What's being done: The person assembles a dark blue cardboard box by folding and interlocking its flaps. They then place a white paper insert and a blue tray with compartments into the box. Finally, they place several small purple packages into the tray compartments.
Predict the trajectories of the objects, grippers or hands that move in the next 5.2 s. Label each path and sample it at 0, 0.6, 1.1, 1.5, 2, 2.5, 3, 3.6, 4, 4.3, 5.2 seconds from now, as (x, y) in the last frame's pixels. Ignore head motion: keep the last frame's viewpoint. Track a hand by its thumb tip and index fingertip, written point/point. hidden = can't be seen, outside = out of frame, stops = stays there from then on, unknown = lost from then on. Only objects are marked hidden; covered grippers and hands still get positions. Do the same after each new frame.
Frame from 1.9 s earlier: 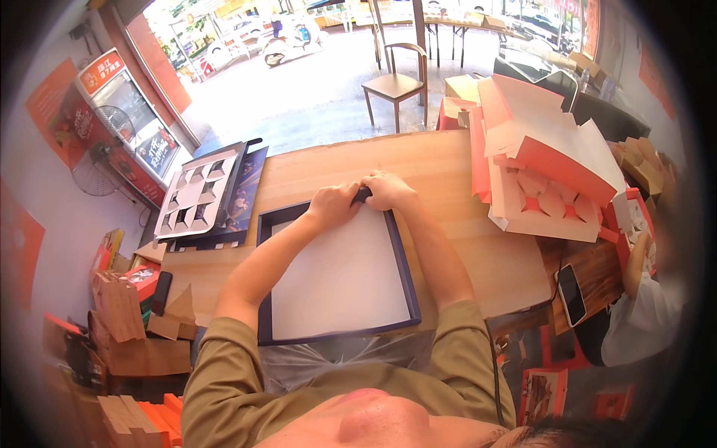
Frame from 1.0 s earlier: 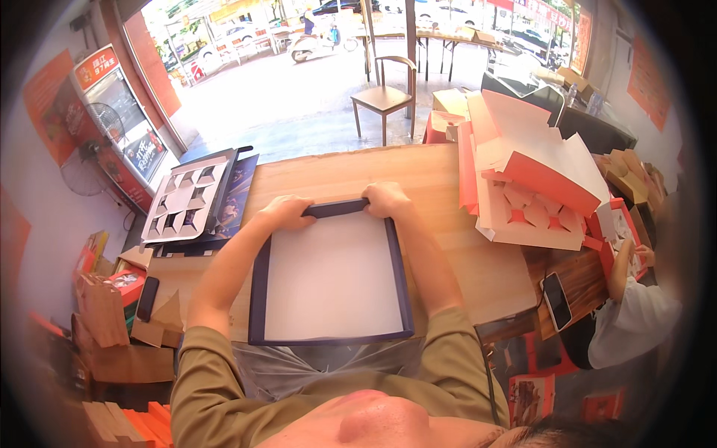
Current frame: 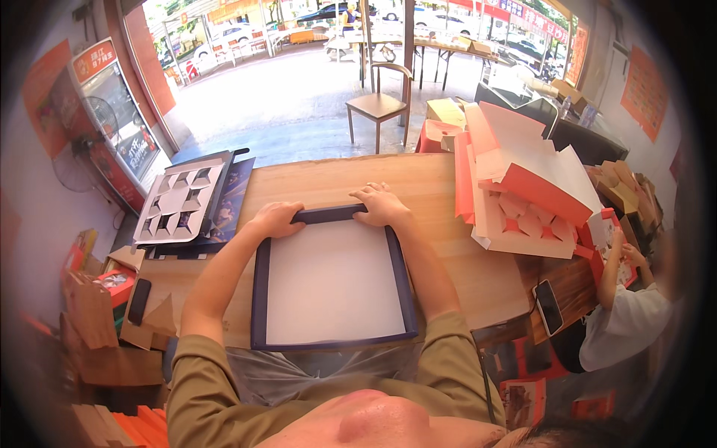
dark blue cardboard box with white interior: (333, 279) (339, 226) (334, 211) (339, 210) (364, 204) (367, 197) (357, 200) (358, 196) (326, 221) (285, 228) (285, 228)
blue tray insert with compartments: (179, 202) (179, 202) (179, 202) (179, 202) (179, 202) (179, 202) (179, 202) (177, 203) (182, 199) (165, 195) (286, 120)
left hand: (302, 225)/(299, 214) (280, 206)/(273, 194) (273, 223)/(268, 198) (285, 220)/(278, 196) (283, 213)/(286, 199) (299, 220)/(299, 210) (305, 222)/(304, 213) (204, 222)/(202, 214) (203, 217)/(200, 205) (180, 199)/(174, 186) (212, 182)/(213, 165)
right hand: (358, 217)/(354, 194) (394, 181)/(400, 151) (384, 195)/(394, 171) (389, 198)/(401, 173) (371, 210)/(375, 183) (361, 246)/(350, 236) (354, 247)/(348, 233) (345, 248)/(340, 239) (315, 290)/(299, 270) (357, 234)/(363, 199) (399, 150)/(398, 132)

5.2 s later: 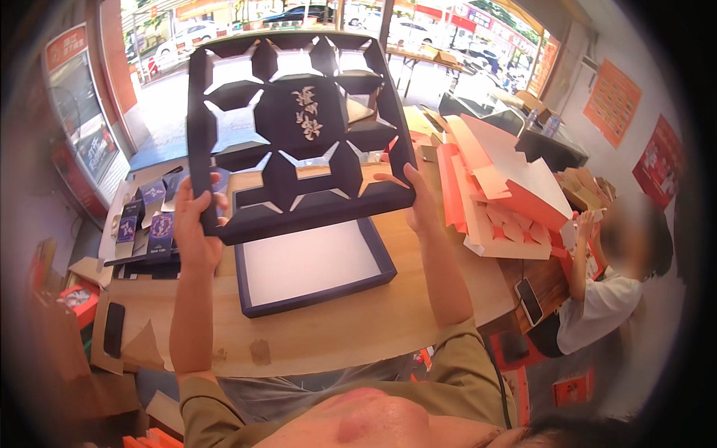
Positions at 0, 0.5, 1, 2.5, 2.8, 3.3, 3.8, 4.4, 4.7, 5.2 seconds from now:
dark blue cardboard box with white interior: (310, 252) (310, 252) (310, 252) (310, 252) (310, 252) (310, 252) (310, 252) (310, 252) (310, 252) (279, 242)
blue tray insert with compartments: (303, 125) (299, 177) (295, 180) (302, 227) (301, 226) (304, 224) (303, 225) (300, 230) (300, 232) (304, 235)
left hand: (204, 193)/(202, 172) (204, 192)/(221, 176) (188, 180)/(227, 206) (251, 234)/(237, 206) (248, 234)/(236, 210) (240, 222)/(227, 207) (243, 220)/(237, 212) (241, 218)/(231, 207) (242, 221)/(231, 207) (229, 228)/(224, 204)
right hand: (406, 164)/(399, 144) (423, 161)/(397, 156) (407, 168)/(403, 173) (379, 229)/(363, 198) (376, 228)/(363, 199) (374, 205)/(362, 195) (366, 202)/(359, 188) (360, 211)/(355, 196) (358, 210)/(354, 195) (382, 196)/(377, 194)

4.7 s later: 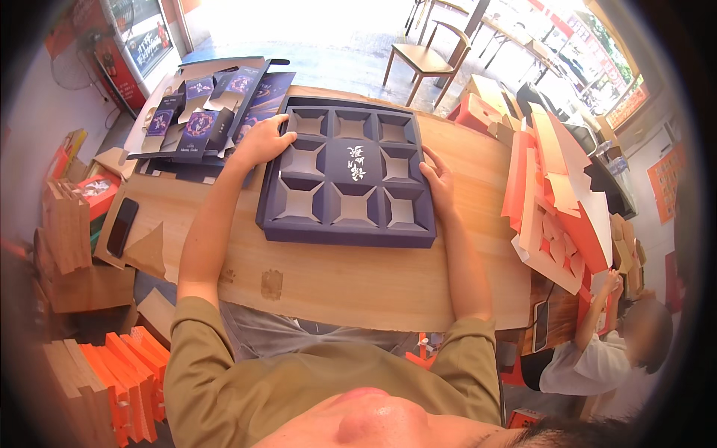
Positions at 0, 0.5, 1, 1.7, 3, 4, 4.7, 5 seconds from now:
dark blue cardboard box with white interior: (348, 179) (349, 177) (389, 188) (395, 198) (351, 175) (367, 218) (374, 222) (373, 221)
blue tray insert with compartments: (354, 166) (356, 169) (411, 175) (410, 183) (338, 157) (358, 206) stops
left hand: (294, 136)/(285, 118) (276, 139)/(278, 113) (343, 215)/(369, 195) (310, 183)/(287, 184) (357, 251)/(342, 239) (297, 129)/(300, 133) (290, 134)/(307, 135) (292, 136)/(301, 131)
right hand: (421, 163)/(420, 146) (450, 158)/(443, 153) (452, 177)/(474, 156) (462, 177)/(487, 160) (427, 159)/(434, 140) (432, 154)/(428, 147) (434, 158)/(421, 147) (433, 166)/(421, 148)

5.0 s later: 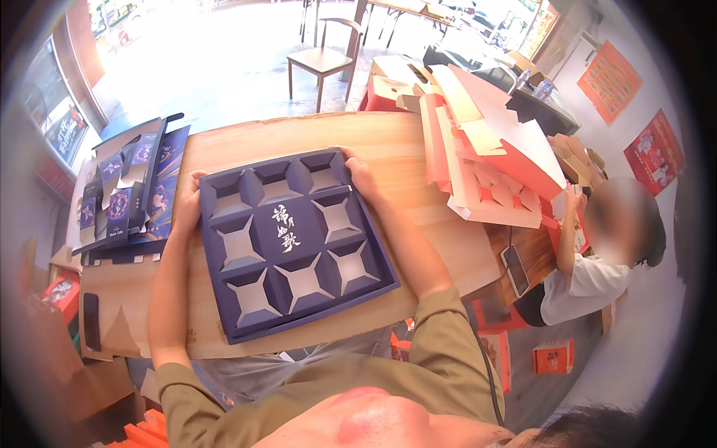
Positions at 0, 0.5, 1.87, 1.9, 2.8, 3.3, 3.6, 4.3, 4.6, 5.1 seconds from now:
left hand: (204, 184)/(211, 177) (199, 189)/(211, 185) (210, 195)/(221, 180) (209, 195)/(221, 179) (214, 189)/(224, 182) (206, 187)/(216, 185) (215, 181)/(218, 181) (216, 227)/(209, 190) (242, 268)/(244, 217) (293, 317)/(308, 295)

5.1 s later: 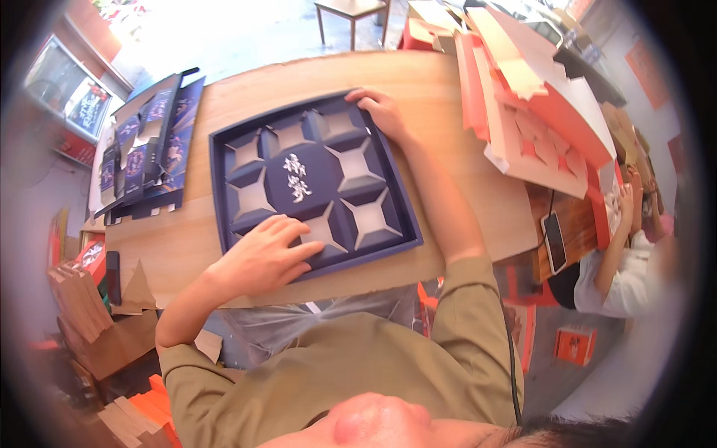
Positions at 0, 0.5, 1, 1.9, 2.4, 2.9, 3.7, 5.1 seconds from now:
dark blue cardboard box with white interior: (308, 186) (308, 189) (306, 187) (306, 186) (305, 185) (303, 186) (309, 188) (333, 169)
blue tray insert with compartments: (300, 179) (304, 182) (306, 182) (304, 184) (304, 184) (301, 189) (302, 182) (330, 162)
left hand: (303, 268)/(319, 245) (311, 263)/(318, 213) (349, 168)/(357, 133) (334, 154)/(350, 140) (334, 139)/(330, 109) (361, 144)/(352, 110) (246, 268)/(227, 212) (147, 169)/(119, 163)
right hand: (360, 104)/(347, 100) (355, 102)/(343, 90) (352, 106)/(341, 88) (350, 111)/(335, 92) (349, 105)/(341, 85) (353, 99)/(344, 84) (357, 96)/(349, 82) (379, 122)/(369, 72)

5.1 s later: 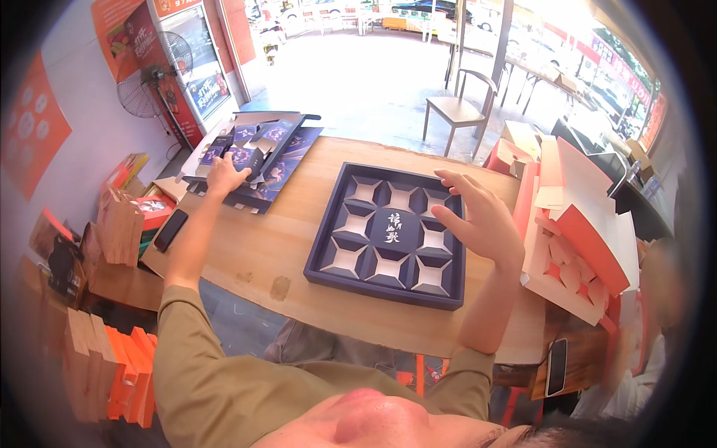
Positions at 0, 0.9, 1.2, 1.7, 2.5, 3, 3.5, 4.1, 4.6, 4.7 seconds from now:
small purple mooncake package: (239, 164) (391, 144) (383, 164) (365, 168) (365, 187) (371, 192) (375, 196) (368, 193) (355, 209) (360, 209)
left hand: (249, 172)/(228, 153) (384, 192)/(360, 120) (375, 199)/(367, 138) (366, 175)/(363, 135) (363, 176)/(361, 173) (364, 179)/(359, 178) (350, 170)/(344, 172) (368, 190)/(366, 180) (301, 147)/(338, 127) (301, 134)/(342, 130)
right hand: (437, 210)/(443, 174) (392, 170)/(417, 134) (398, 181)/(404, 154) (378, 181)/(419, 140) (376, 181)/(387, 163) (375, 182)/(389, 167) (366, 182)/(382, 165) (377, 185)/(388, 177) (356, 204)/(369, 185) (355, 207)/(367, 187)

